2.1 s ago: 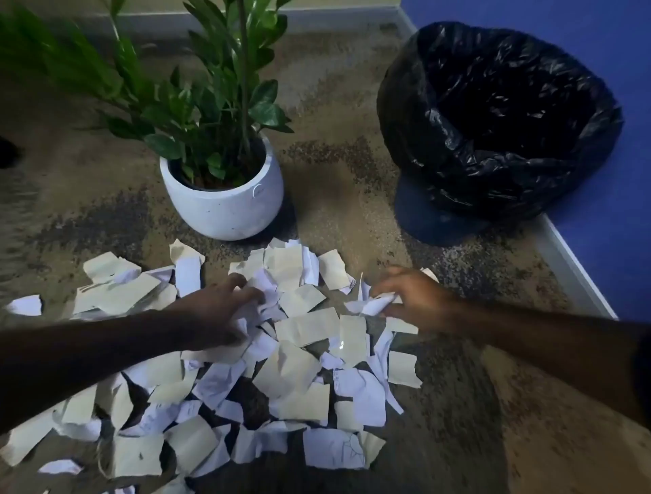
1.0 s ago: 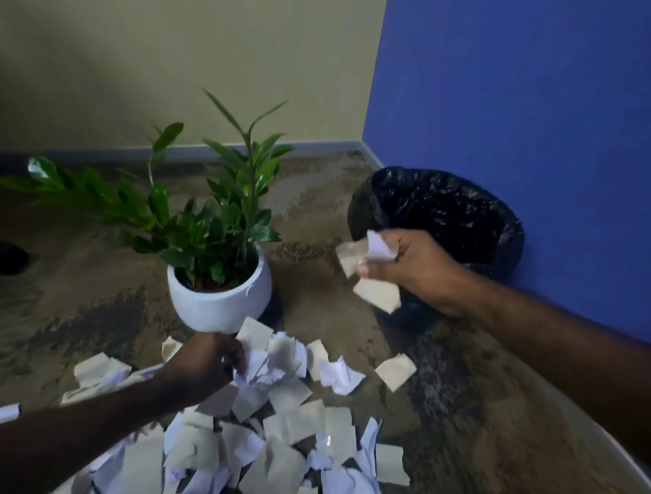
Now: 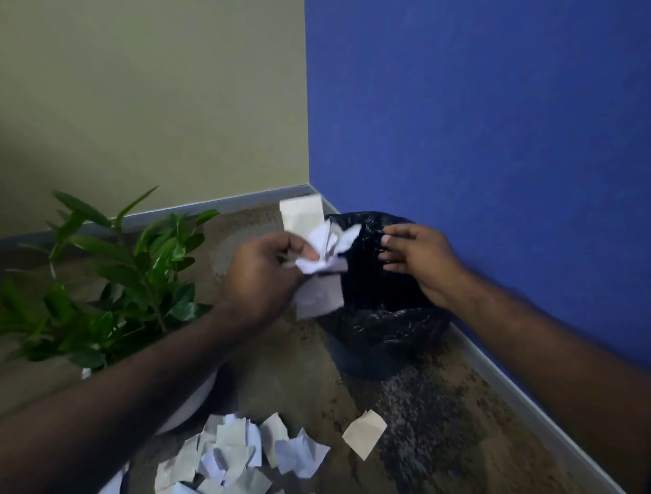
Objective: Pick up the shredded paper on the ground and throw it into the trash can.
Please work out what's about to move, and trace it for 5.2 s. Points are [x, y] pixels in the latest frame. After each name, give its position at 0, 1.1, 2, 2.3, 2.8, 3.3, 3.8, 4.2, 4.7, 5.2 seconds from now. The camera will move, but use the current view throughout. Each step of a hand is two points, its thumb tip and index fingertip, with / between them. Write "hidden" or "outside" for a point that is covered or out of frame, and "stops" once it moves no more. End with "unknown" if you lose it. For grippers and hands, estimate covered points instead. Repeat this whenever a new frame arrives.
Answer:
bunch of torn paper scraps: hidden hidden outside outside outside [291, 482] [331, 234] [377, 270] hidden hidden
bunch of cream paper scraps: hidden hidden outside outside outside outside [219, 448] [292, 350] [374, 261] hidden
left hand: [324, 267]/[317, 261] [182, 470]/[194, 446] outside outside outside/[209, 491] outside/[193, 471] [194, 467]/[213, 426] [281, 370]/[286, 327] [386, 234]/[374, 231] [238, 377]/[240, 370]
right hand: [383, 238]/[383, 232] [290, 352]/[284, 352] outside outside/[268, 433] outside [296, 482]/[285, 480] [325, 242]/[333, 230] [364, 244]/[373, 245] [395, 253]/[387, 253] [342, 252]/[342, 254]

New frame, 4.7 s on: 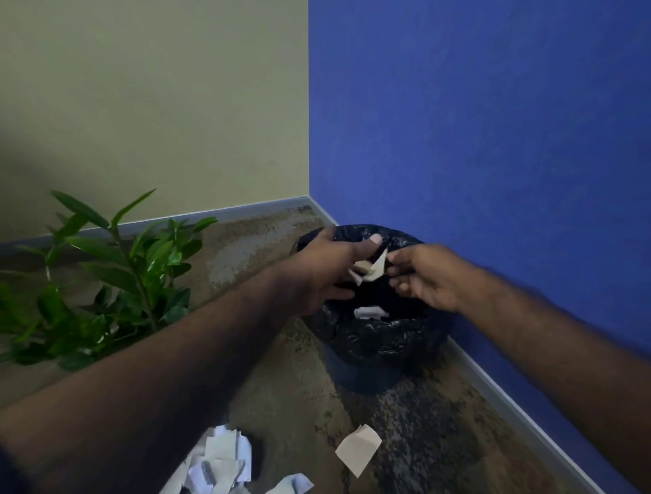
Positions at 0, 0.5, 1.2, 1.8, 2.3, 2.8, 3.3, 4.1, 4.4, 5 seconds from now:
bunch of torn paper scraps: [226, 454] [226, 454] [226, 454] [212, 493] outside [292, 417] [362, 238] hidden hidden hidden
bunch of torn paper scraps: hidden hidden outside outside outside outside [234, 450] [377, 252] hidden hidden
left hand: [382, 241]/[370, 240] [229, 385]/[231, 377] outside/[166, 472] outside/[150, 461] outside outside [240, 440]/[233, 419] [358, 243]/[348, 237] [346, 274]/[343, 261] [225, 460]/[225, 433]
right hand: [391, 262]/[383, 262] [338, 259]/[338, 262] [221, 464]/[229, 419] outside/[214, 476] outside/[252, 480] [286, 427]/[284, 391] [360, 240]/[366, 226] [391, 268]/[386, 264] [394, 277]/[387, 272] [303, 368]/[298, 370]

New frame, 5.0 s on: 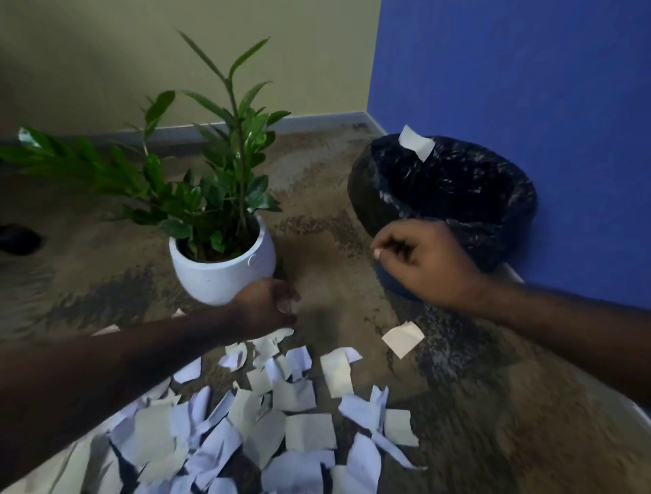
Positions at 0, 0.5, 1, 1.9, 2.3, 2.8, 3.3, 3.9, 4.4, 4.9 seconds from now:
bunch of torn paper scraps: [264, 351] [264, 351] hidden hidden hidden [237, 353] [244, 359] [242, 329] [284, 312] [377, 230]
bunch of white paper scraps: hidden hidden hidden hidden [311, 444] [311, 444] [287, 457] [306, 322] [466, 146] hidden
left hand: [299, 320]/[297, 302] [264, 383]/[275, 321] unknown
right hand: [380, 249]/[375, 251] [353, 237]/[352, 240] unknown

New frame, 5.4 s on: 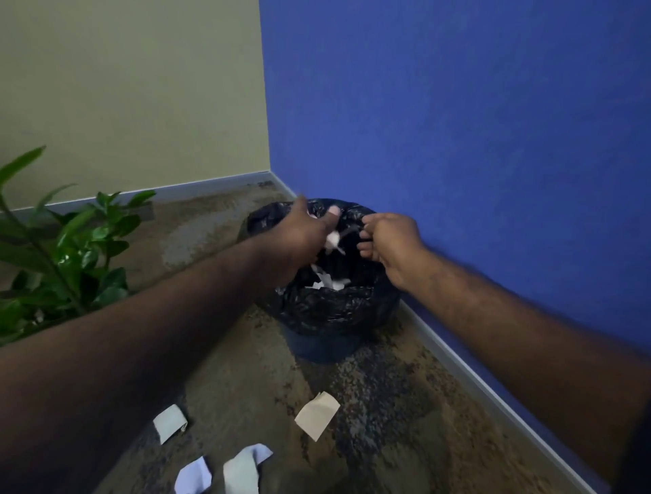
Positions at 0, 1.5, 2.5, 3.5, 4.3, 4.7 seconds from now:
bunch of torn paper scraps: outside outside outside outside [224, 430] [247, 264]
bunch of white paper scraps: hidden outside outside outside outside [106, 466]
left hand: [337, 207]/[320, 200] outside outside outside outside/[107, 492] [126, 487]/[119, 476]
right hand: [370, 225]/[361, 220] outside outside outside [204, 480]/[195, 448] [233, 277]/[231, 248]

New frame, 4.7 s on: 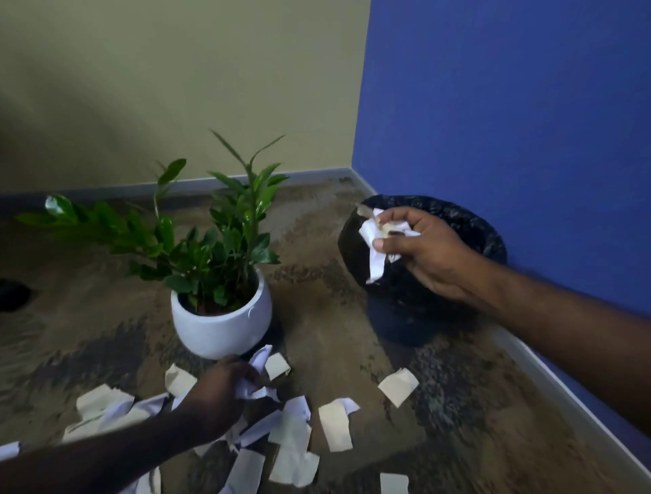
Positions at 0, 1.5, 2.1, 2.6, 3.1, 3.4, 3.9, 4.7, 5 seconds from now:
folded cream paper scraps: [398, 386] [398, 386] [398, 386] [393, 386] [399, 387] [385, 395] [335, 420] [319, 411] [346, 368]
bunch of torn paper scraps: hidden hidden [245, 478] [245, 478] [250, 454] [262, 437] [300, 441] [296, 434] [292, 385]
left hand: [267, 399]/[264, 389] [441, 220]/[428, 218] [296, 335]/[296, 329] outside/[251, 419] [240, 483]/[273, 412] [263, 454]/[280, 396] outside/[313, 399] [305, 420]/[313, 405] [299, 394]/[298, 371]
right hand: [375, 248]/[380, 224] [465, 234]/[461, 228] [369, 263]/[367, 266] [392, 411]/[380, 376] [416, 405]/[400, 367] [396, 400]/[384, 378] [334, 445]/[321, 392] [304, 408]/[303, 400] [335, 373]/[331, 360]

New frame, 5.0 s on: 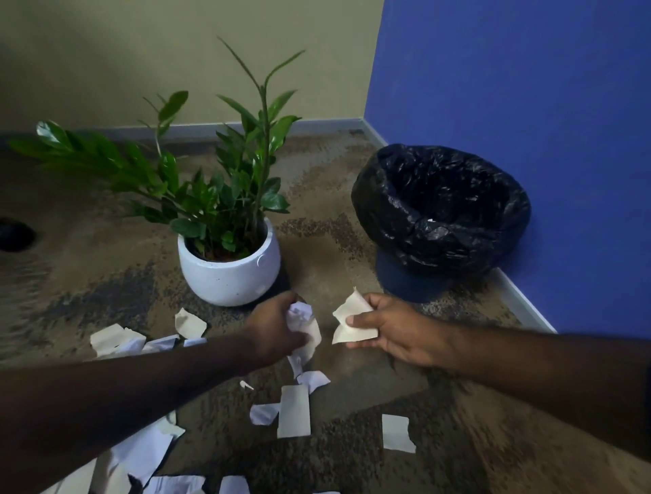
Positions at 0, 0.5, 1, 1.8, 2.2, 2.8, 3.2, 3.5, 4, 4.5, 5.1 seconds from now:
folded cream paper scraps: [354, 319] [415, 196] [463, 195] hidden hidden hidden hidden hidden hidden hidden hidden
bunch of torn paper scraps: [302, 330] [331, 259] [392, 197] hidden hidden hidden hidden hidden hidden hidden hidden
bunch of torn paper scraps: [136, 363] [136, 363] [136, 363] [136, 363] [136, 363] [136, 363] [136, 363] [123, 370] [136, 364] [140, 376] [155, 401]
bunch of torn paper scraps: hidden hidden hidden hidden hidden hidden outside outside outside outside [250, 446]
left hand: [308, 339]/[308, 318] [340, 272]/[337, 249] [401, 217]/[393, 189] [483, 182]/[466, 166] [432, 180]/[442, 164] [287, 273]/[298, 265] [152, 374]/[152, 351] [133, 428]/[127, 356] [122, 373]/[133, 367] [141, 391]/[146, 373] [142, 417]/[180, 388]
right hand: [345, 321]/[341, 309] [412, 194]/[408, 180] [480, 167]/[488, 154] [505, 151]/[483, 158] [477, 144]/[458, 143] [401, 183]/[391, 186] [277, 319]/[275, 314] [232, 383]/[228, 369] outside/[135, 471] outside [253, 452]/[239, 442]

